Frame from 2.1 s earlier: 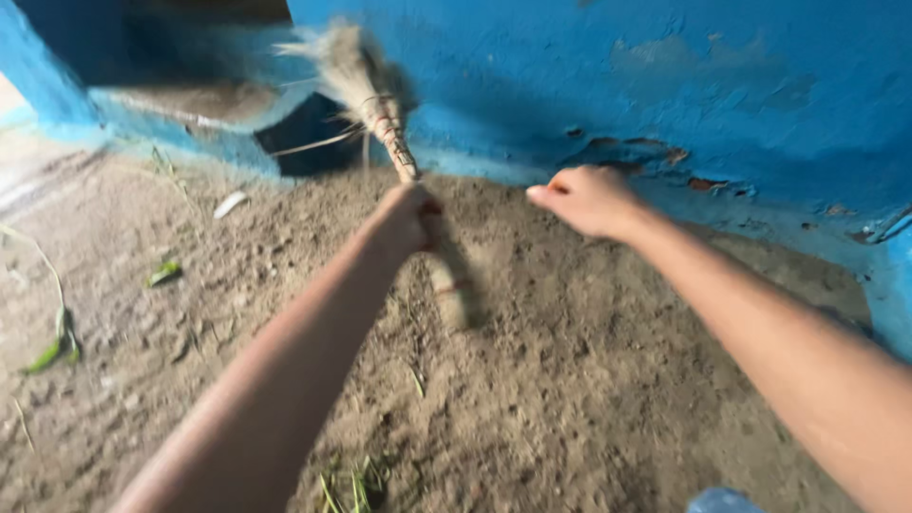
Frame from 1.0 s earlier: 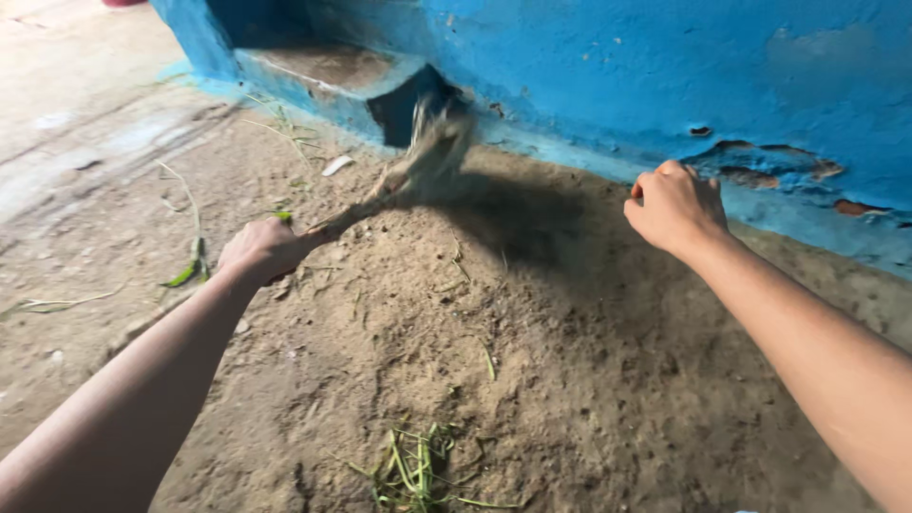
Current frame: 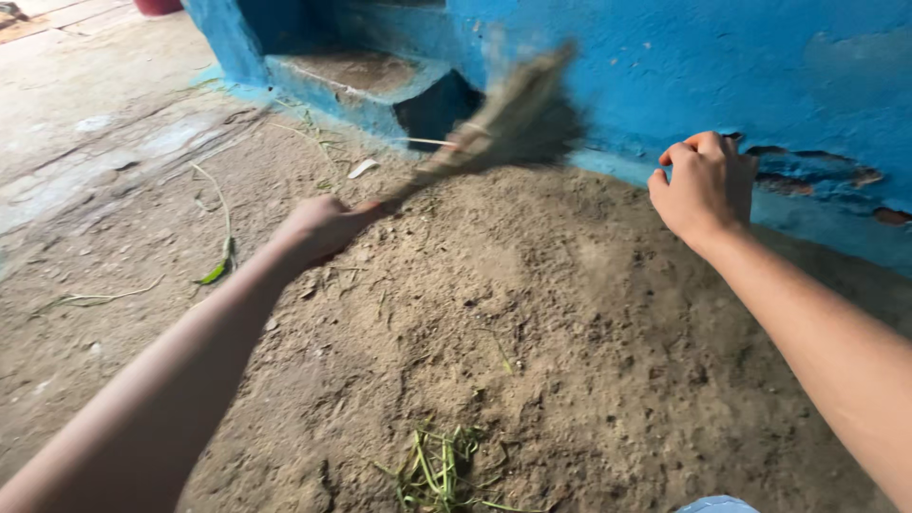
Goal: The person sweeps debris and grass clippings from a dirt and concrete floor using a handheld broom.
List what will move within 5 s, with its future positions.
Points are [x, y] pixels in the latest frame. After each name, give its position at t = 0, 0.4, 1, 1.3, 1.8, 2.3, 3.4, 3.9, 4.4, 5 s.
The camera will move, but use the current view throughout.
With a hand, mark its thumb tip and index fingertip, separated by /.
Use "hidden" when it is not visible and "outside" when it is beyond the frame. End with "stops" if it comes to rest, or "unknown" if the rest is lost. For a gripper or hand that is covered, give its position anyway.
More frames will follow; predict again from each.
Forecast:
straw hand broom: [399, 197] [470, 231] [472, 206] [396, 154] [474, 52] [588, 121] [441, 79] [364, 277] [375, 355] outside
left hand: [394, 207]/[340, 246] [469, 233]/[414, 221] [467, 211]/[419, 214] [399, 164]/[366, 198] [513, 74]/[499, 87] [488, 90]/[435, 81] [363, 162]/[293, 143] [242, 349]/[120, 378] outside outside
right hand: [659, 173]/[670, 171] [685, 204]/[693, 196] [631, 182]/[638, 172] [573, 137]/[577, 127] [535, 140]/[550, 136] [613, 125]/[631, 115] [484, 90]/[520, 86] [427, 249]/[458, 226] [418, 331]/[448, 291] outside/[439, 478]

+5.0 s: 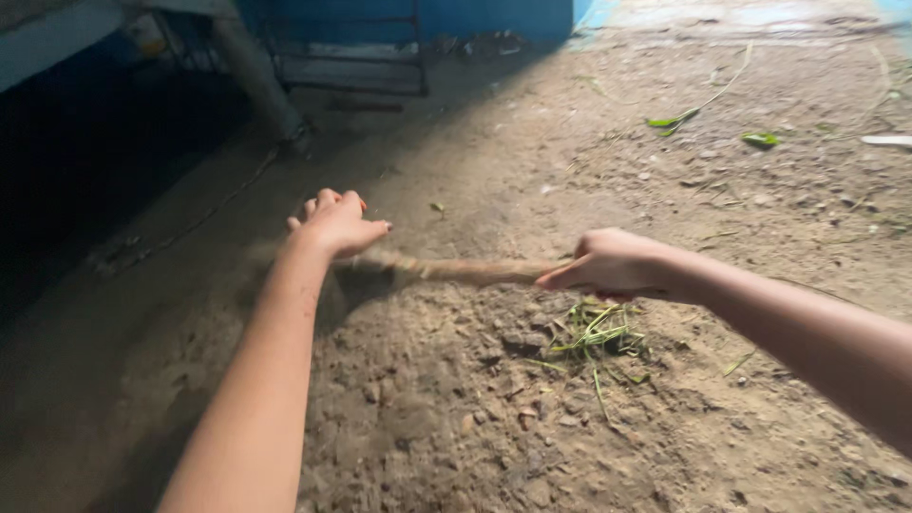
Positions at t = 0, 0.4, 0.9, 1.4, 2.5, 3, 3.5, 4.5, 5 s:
straw hand broom: [484, 272] [500, 278] [449, 240] [270, 437] [371, 297] [605, 202] [533, 302] [773, 342] [806, 283]
clump of green grass clippings: [596, 333] [596, 333] [596, 333] [596, 333] [596, 333] [596, 333] [596, 333] [596, 333] [637, 255]
left hand: [385, 228]/[355, 207] [335, 241]/[310, 243] [283, 225]/[266, 229] [142, 322]/[119, 324] [288, 245]/[262, 240] [417, 229]/[381, 215] [435, 184]/[396, 159] [557, 197]/[526, 160] [570, 200]/[543, 161]
right hand: [544, 287]/[599, 298] [525, 290]/[573, 290] [500, 267]/[551, 289] [316, 420]/[364, 416] [389, 309]/[435, 319] [625, 225]/[661, 250] [599, 307]/[647, 324] [882, 331]/outside outside

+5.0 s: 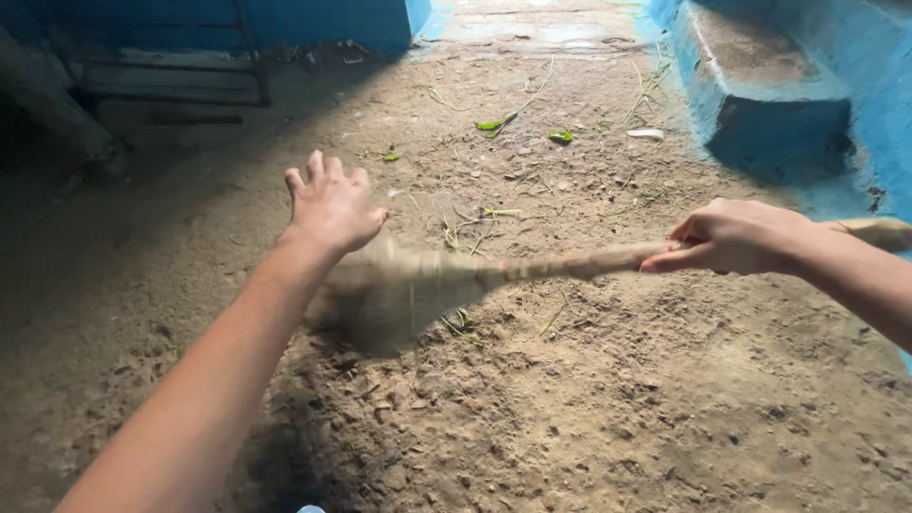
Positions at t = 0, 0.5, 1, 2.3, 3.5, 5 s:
straw hand broom: [584, 264] [616, 192] [610, 298] [650, 193] [602, 166] [390, 237]
clump of green grass clippings: [463, 256] [471, 233] [471, 233] [559, 161] stops
left hand: [382, 215]/[354, 179] [383, 221]/[354, 187] [407, 191]/[381, 166] [445, 209]/[424, 170] [396, 181]/[377, 146] [284, 145]/[271, 111]
right hand: [650, 265]/[693, 273] [645, 218]/[691, 224] [667, 284]/[712, 282] [662, 217]/[708, 213] [631, 186]/[669, 212] [420, 229]/[455, 224]

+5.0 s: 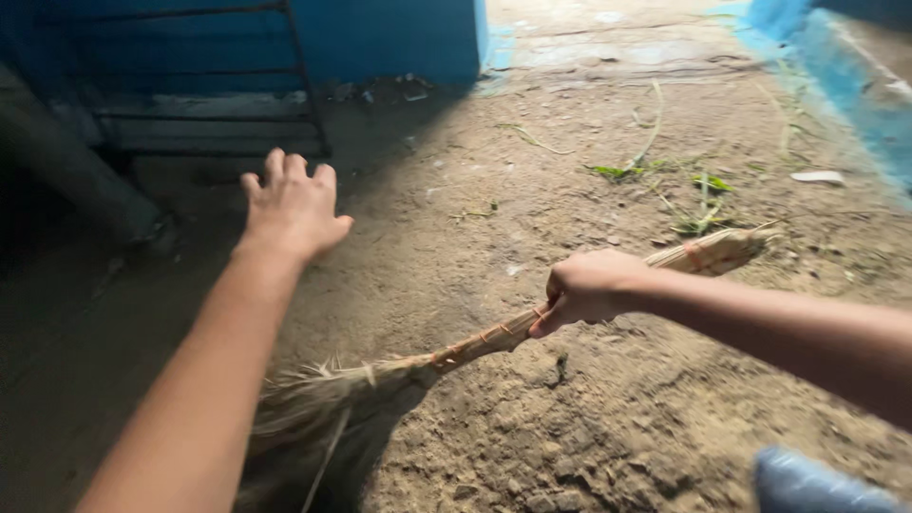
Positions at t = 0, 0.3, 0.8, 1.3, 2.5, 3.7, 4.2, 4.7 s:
straw hand broom: [492, 339] [533, 251] [428, 255] [392, 308] [416, 236] [594, 203] [607, 174] [620, 170]
left hand: [342, 220]/[323, 176] [354, 247]/[316, 210] [262, 257]/[216, 239] [246, 282]/[182, 267] [351, 251]/[311, 240] [429, 135]/[445, 104] [455, 120]/[455, 95] [440, 102]/[444, 92]
right hand: [540, 333]/[578, 316] [562, 261]/[615, 266] [470, 268]/[511, 278] [427, 314]/[466, 316] [426, 245]/[461, 254] [618, 208]/[648, 203] [628, 190]/[655, 203] [635, 192]/[666, 211]

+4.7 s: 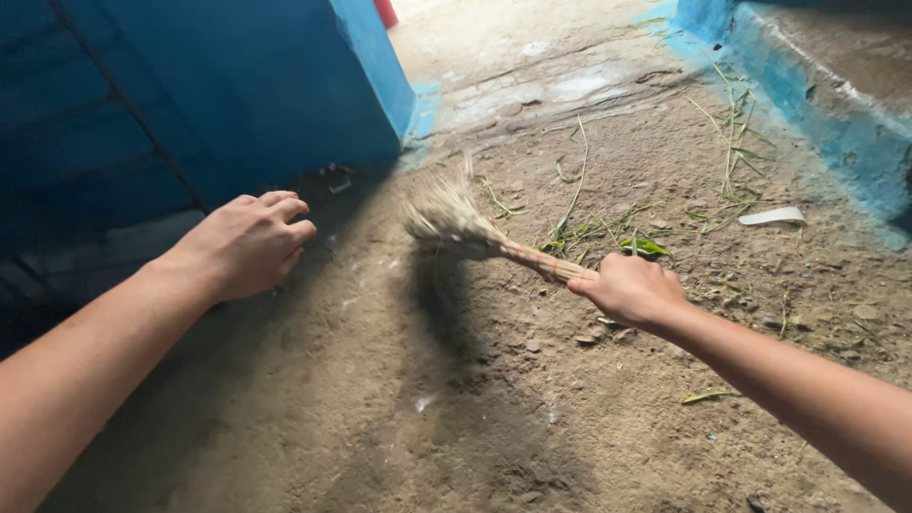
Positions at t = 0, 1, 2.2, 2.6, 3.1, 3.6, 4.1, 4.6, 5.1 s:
straw hand broom: [549, 265] [608, 194] outside outside outside outside [806, 196] [759, 339] [595, 263]
small white scrap: [771, 217] [771, 217] [771, 217] [771, 217] [771, 217] [711, 180] [653, 165] stops
left hand: [301, 249]/[310, 233] [400, 194]/[401, 180] [637, 214]/[648, 182] [644, 190]/[645, 158] [658, 183]/[638, 149] [708, 191]/[685, 202] [879, 239]/[877, 238] [786, 365]/[710, 339] [613, 270]/[572, 263]
right hand: [567, 291]/[612, 305] [634, 216]/[697, 253] outside outside outside outside [865, 339]/[894, 336] outside outside

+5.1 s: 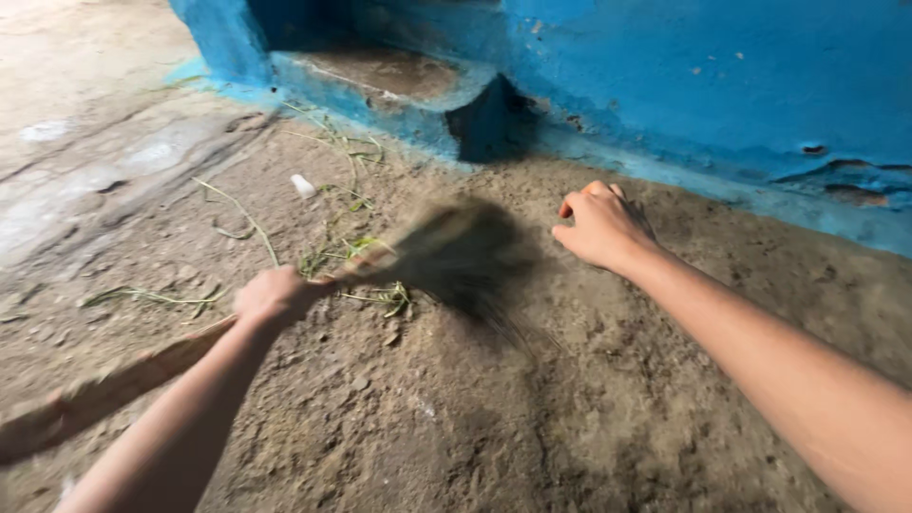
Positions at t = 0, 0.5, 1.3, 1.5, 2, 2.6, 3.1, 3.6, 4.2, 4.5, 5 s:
straw hand broom: [321, 288] [365, 294] [242, 278] [282, 306] [292, 298] [338, 237] [464, 213] [296, 201] [333, 289] [229, 266] [191, 372]
clump of green grass clippings: [388, 296] [388, 296] [272, 291] [248, 219] stops
left hand: [340, 282]/[298, 303] [374, 299]/[329, 331] [250, 285]/[211, 328] [295, 303]/[246, 320] [299, 292]/[252, 309] [354, 226]/[323, 234] [483, 209]/[454, 227] [309, 194]/[287, 223] [361, 281]/[326, 309] [240, 260]/[216, 291] [187, 370]/[146, 396]
right hand: [560, 231]/[570, 217] [518, 220]/[528, 204] [484, 231]/[491, 210] [492, 231]/[499, 212] [512, 205]/[521, 187] [578, 185]/[590, 169] [592, 178]/[604, 160] [582, 185]/[597, 165] [505, 228]/[513, 210] [488, 242]/[495, 220] [421, 221]/[426, 202]

